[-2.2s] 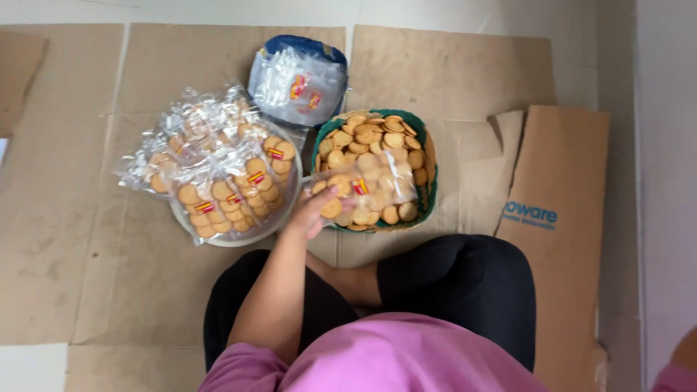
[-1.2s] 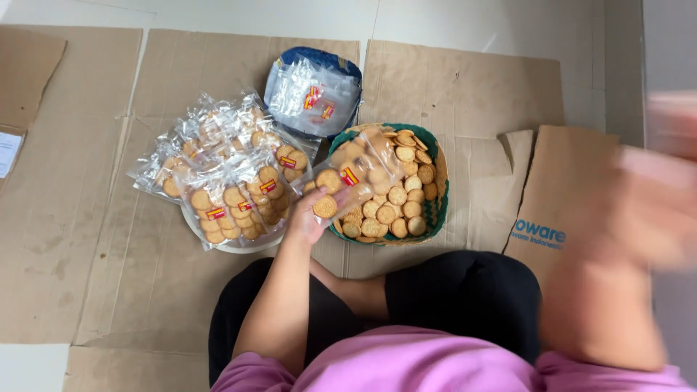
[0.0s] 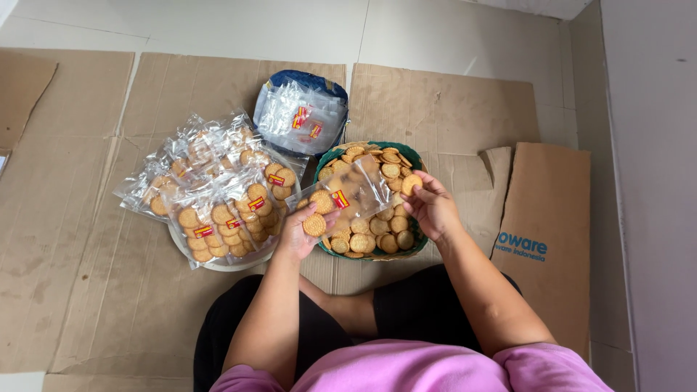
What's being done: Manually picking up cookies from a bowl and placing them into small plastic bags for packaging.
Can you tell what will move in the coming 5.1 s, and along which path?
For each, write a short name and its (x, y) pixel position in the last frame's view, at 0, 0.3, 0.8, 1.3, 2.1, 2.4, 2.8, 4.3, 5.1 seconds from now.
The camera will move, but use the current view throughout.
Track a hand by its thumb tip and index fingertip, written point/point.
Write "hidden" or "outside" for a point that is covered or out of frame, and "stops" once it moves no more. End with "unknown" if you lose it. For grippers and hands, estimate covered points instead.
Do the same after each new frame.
round golden cookie: (412, 185) (411, 180) (405, 187) (405, 188) (369, 215) (356, 224) (343, 231) (344, 229) (330, 213)
left hand: (311, 203)/(320, 201) (322, 208)/(330, 207) (322, 207)/(328, 204) (322, 208)/(329, 205) (330, 213)/(333, 209) (335, 217)/(334, 207) (336, 220)/(333, 209) (340, 220)/(335, 207) (324, 208)/(316, 196)
right hand: (414, 187)/(416, 175) (416, 179)/(426, 172) (406, 185)/(419, 180) (406, 185)/(419, 179) (380, 223)/(377, 203) (374, 227)/(367, 212) (373, 230)/(364, 224) (381, 230)/(365, 222) (396, 178)/(391, 174)

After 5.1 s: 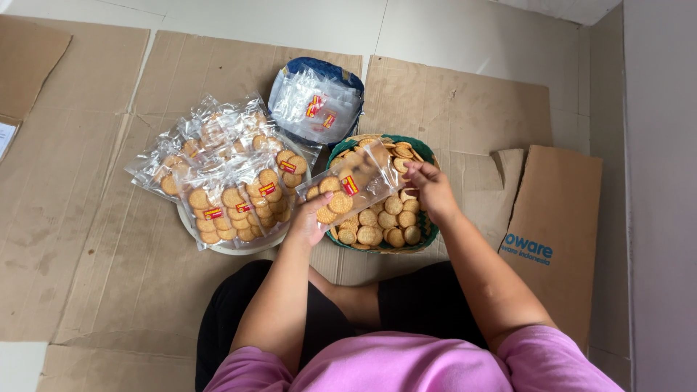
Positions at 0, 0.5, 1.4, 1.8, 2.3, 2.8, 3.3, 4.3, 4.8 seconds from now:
round golden cookie: (341, 203) (339, 201) (333, 203) (339, 214) (338, 213) (337, 213) (343, 222) (353, 226) (357, 225)
round golden cookie: hidden hidden (420, 177) (406, 180) (379, 193) (361, 204) (362, 209) (367, 209) (368, 205)
left hand: (335, 196)/(328, 184) (331, 196)/(323, 186) (329, 197)/(320, 185) (335, 208)/(329, 195) (334, 208)/(328, 193) (337, 207)/(330, 189) (342, 216)/(340, 195) (351, 219)/(347, 205) (358, 220)/(350, 205)
right hand: (408, 172)/(403, 167) (385, 231)/(384, 207) (425, 178)/(428, 170) (411, 178)/(419, 174) (393, 194)/(398, 175) (393, 203)/(394, 193) (393, 223)/(379, 212) (382, 221)/(380, 210) (376, 214)/(376, 204)

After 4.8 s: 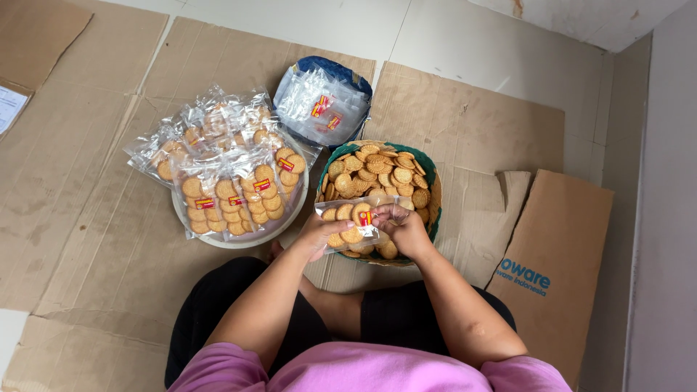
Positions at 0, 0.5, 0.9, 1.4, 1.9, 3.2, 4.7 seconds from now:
round golden cookie: (351, 233) (342, 220) (335, 209) (340, 214) (345, 224) hidden hidden
round golden cookie: (363, 215) (353, 203) (340, 189) (347, 196) (358, 206) hidden hidden
round golden cookie: hidden hidden hidden (410, 190) (403, 196) (383, 233) (372, 234)
left hand: (351, 228)/(346, 212) (339, 208)/(340, 200) (326, 200)/(326, 198) (334, 204)/(330, 200) (344, 213)/(339, 205) (372, 250)/(375, 236) (366, 240)/(366, 223)
right hand: (370, 224)/(372, 214) (409, 194)/(405, 183) (377, 248)/(371, 234) (417, 191)/(423, 183) (410, 192)/(416, 187) (399, 229)/(385, 220) (383, 223)/(375, 207)

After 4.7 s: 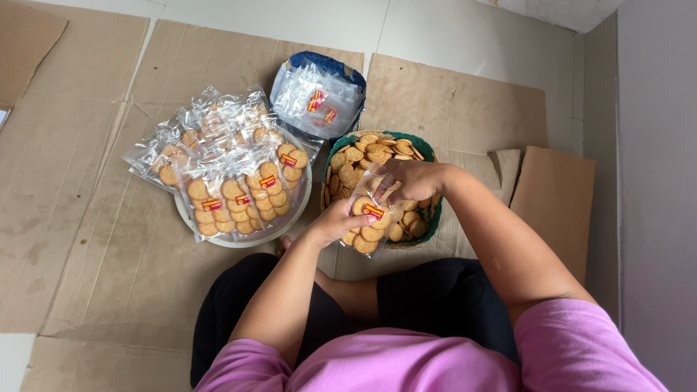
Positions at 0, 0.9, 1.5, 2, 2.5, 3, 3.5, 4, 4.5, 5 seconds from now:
round golden cookie: (380, 218) (353, 187) hidden hidden hidden hidden hidden hidden hidden hidden
round golden cookie: hidden hidden (372, 231) (395, 202) (424, 167) (412, 158) (397, 184) (381, 197) (375, 192) (364, 187)
left hand: (374, 225)/(372, 209) (349, 194)/(343, 177) (347, 188)/(339, 176) (350, 195)/(345, 182) (361, 205)/(358, 188) (374, 220)/(374, 196) (375, 225)/(377, 203) (374, 227)/(377, 206) (378, 221)/(379, 198) (371, 198)/(372, 197)
right hand: (391, 206)/(380, 192) (414, 169)/(409, 159) (385, 226)/(385, 219) (368, 232)/(377, 229) (430, 170)/(431, 160) (414, 163)/(421, 147) (401, 188)/(401, 180) (397, 202)/(387, 189) (387, 188)/(383, 181) (373, 174)/(370, 171)

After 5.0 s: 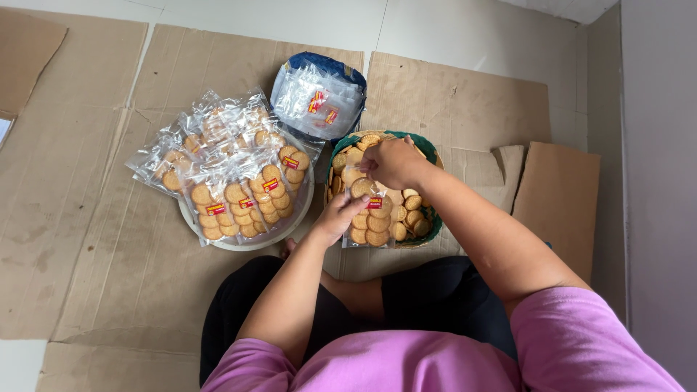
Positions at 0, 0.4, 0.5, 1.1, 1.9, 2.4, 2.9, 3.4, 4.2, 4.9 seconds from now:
round golden cookie: (363, 189) (354, 189) (343, 187) (339, 188) (362, 195) (363, 198) (364, 200) hidden hidden hidden
round golden cookie: hidden hidden hidden hidden (389, 160) (390, 167) (390, 179) (392, 198) (404, 202) hidden
left hand: (370, 201)/(371, 200) (365, 198)/(365, 197) (355, 194)/(355, 191) (348, 196)/(348, 191) (368, 208)/(369, 197) (370, 212)/(370, 203) (371, 213)/(372, 203) (372, 219)/(375, 206) (396, 217)/(394, 192) (371, 183)/(360, 159)
right hand: (371, 177)/(368, 173) (370, 168)/(368, 163) (376, 155)/(374, 148) (404, 213)/(402, 206) (392, 165)/(393, 151) (393, 170)/(390, 158) (390, 183)/(391, 172) (393, 193)/(389, 188) (409, 192)/(403, 190) unknown

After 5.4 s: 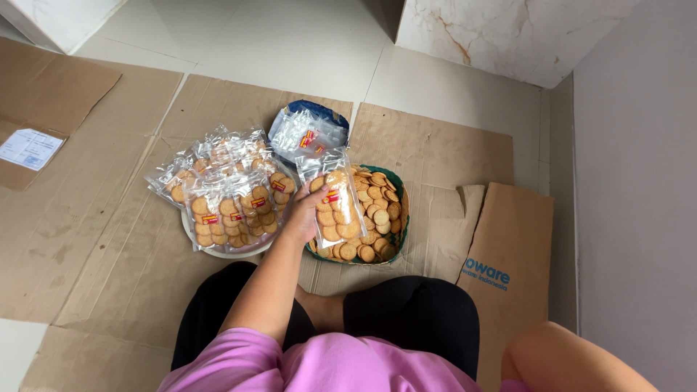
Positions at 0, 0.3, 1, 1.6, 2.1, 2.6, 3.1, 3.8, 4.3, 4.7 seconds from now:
left hand: (326, 191)/(323, 176) (347, 202)/(345, 177) (345, 217)/(349, 192) (352, 223)/(357, 200) (354, 222)/(357, 200) (350, 208)/(350, 188) (359, 201)/(360, 198) (352, 195)/(351, 192) (353, 191)/(359, 196) (358, 195)/(359, 196)

